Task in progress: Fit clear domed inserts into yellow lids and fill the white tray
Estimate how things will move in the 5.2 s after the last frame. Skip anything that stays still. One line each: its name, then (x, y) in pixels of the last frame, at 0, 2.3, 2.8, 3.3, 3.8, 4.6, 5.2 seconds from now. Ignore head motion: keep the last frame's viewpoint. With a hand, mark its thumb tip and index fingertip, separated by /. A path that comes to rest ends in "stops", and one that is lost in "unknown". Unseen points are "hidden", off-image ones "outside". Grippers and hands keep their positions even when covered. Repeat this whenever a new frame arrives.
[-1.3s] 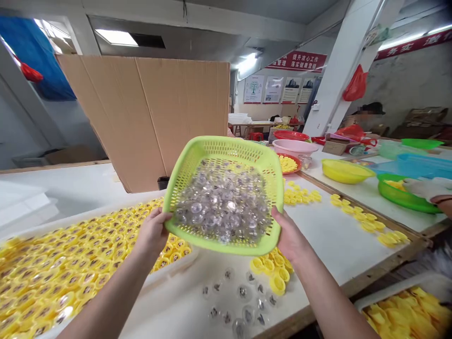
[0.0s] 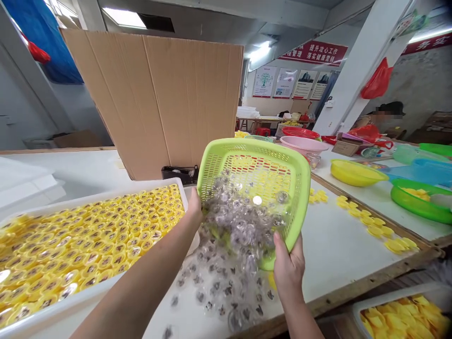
green plastic basket: (253, 201) (29, 170) stops
heap of clear domed inserts: (239, 226) (210, 276) stops
yellow lid: hidden hidden hidden hidden (237, 230) (226, 239) (211, 262)
clear domed insert: hidden hidden hidden hidden (269, 271) (259, 263) (218, 255)
right hand: (277, 232)/(288, 221) (232, 251)/(234, 248) (199, 221)/(194, 217) (211, 228)/(204, 221) (273, 274)/(268, 268) (261, 269)/(258, 265) (223, 261)/(214, 251)

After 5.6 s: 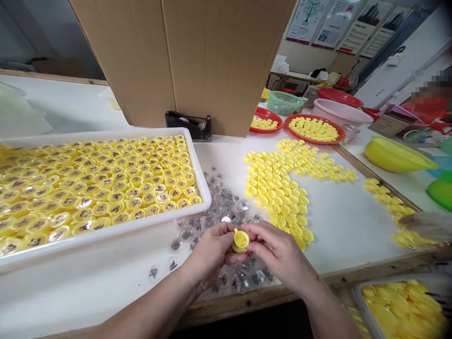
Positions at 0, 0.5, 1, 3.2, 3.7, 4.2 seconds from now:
yellow lid: (240, 241) (241, 236) (247, 241) outside outside hidden
clear domed insert: (249, 237) (247, 238) (253, 242) outside outside hidden
left hand: (245, 233)/(245, 235) (244, 228)/(241, 227) (255, 240)/(249, 234) outside outside unknown
right hand: (250, 241)/(239, 231) (248, 243)/(246, 233) (255, 245)/(248, 234) unknown

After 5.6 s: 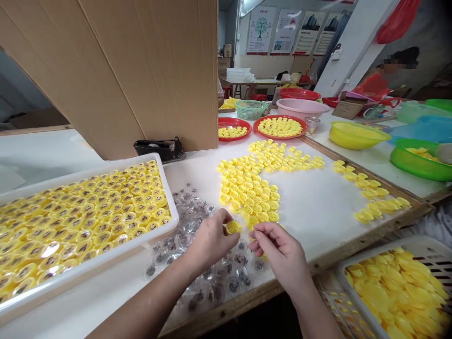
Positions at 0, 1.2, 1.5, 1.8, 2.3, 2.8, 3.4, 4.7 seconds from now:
yellow lid: (232, 227) (189, 249) (191, 246) (193, 251) (194, 252) (192, 250) (193, 251) (190, 247)
clear domed insert: (253, 233) (195, 244) (196, 244) (196, 250) (198, 250) (196, 250) (197, 250) (193, 247)
left hand: (236, 234)/(233, 223) (185, 243)/(192, 240) (187, 246)/(195, 234) (190, 250)/(195, 241) (189, 246)/(196, 240) (188, 246)/(196, 236) (189, 247)/(198, 237) (185, 247)/(194, 233)
right hand: (257, 231)/(255, 231) (192, 253)/(190, 240) (195, 256)/(194, 242) (197, 258)/(189, 243) (199, 258)/(193, 246) (197, 256)/(189, 245) (197, 255)/(189, 248) (196, 252)/(187, 243)

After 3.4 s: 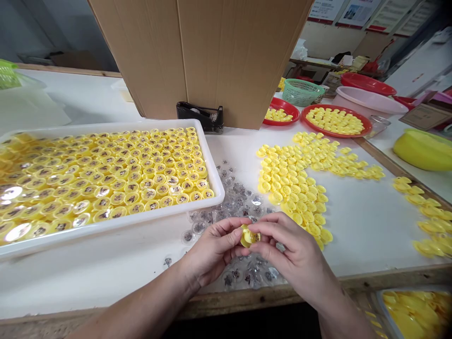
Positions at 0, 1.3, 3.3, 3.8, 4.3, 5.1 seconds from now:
yellow lid: (249, 236) (246, 231) outside outside hidden hidden
clear domed insert: (254, 236) (250, 232) outside outside hidden hidden
left hand: (244, 231)/(250, 222) (244, 230)/(246, 217) outside outside (166, 235)/(172, 228) (287, 228)/(305, 226)

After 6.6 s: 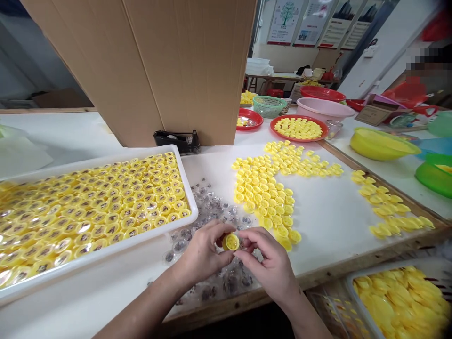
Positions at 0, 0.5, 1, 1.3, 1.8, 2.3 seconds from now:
yellow lid: (232, 242) (221, 244) (228, 244) (230, 242) (226, 239) (224, 243)
clear domed insert: (240, 241) (225, 242) (231, 244) (235, 241) (231, 239) (230, 244)
left hand: (232, 250)/(237, 235) (227, 255)/(229, 239) (233, 255)/(234, 243) (230, 244)/(225, 238) (227, 241)/(230, 230) (227, 241)/(227, 235)
right hand: (241, 251)/(239, 237) (227, 250)/(224, 235) (230, 251)/(223, 239) (227, 248)/(232, 239) (225, 246)/(225, 229) (236, 248)/(222, 236)

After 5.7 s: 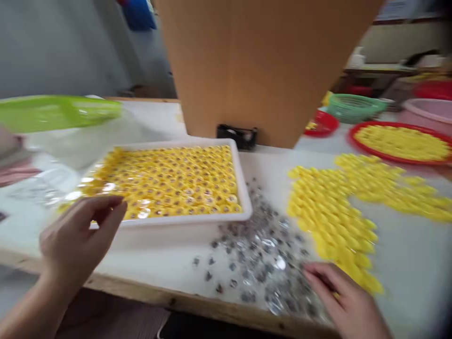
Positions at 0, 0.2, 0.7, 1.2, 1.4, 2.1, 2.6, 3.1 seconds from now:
yellow lid: hidden hidden hidden (340, 261) (338, 265) (303, 263) (289, 254) (284, 256)
clear domed insert: hidden hidden hidden (338, 290) (366, 295) (311, 268) (297, 255) (294, 255)
left hand: (127, 205)/(124, 202) (227, 255)/(232, 256) (296, 243)/(299, 247) (331, 260)/(341, 260) (332, 268)/(343, 263) (305, 270)/(301, 256) (285, 246)/(295, 245) (278, 240)/(287, 244)
right hand: (304, 279)/(303, 277) (313, 282)/(305, 286) (286, 269)/(286, 267) (343, 300)/(334, 286) (376, 300)/(360, 289) (316, 265)/(308, 254) (304, 271)/(294, 247) (298, 267)/(292, 249)

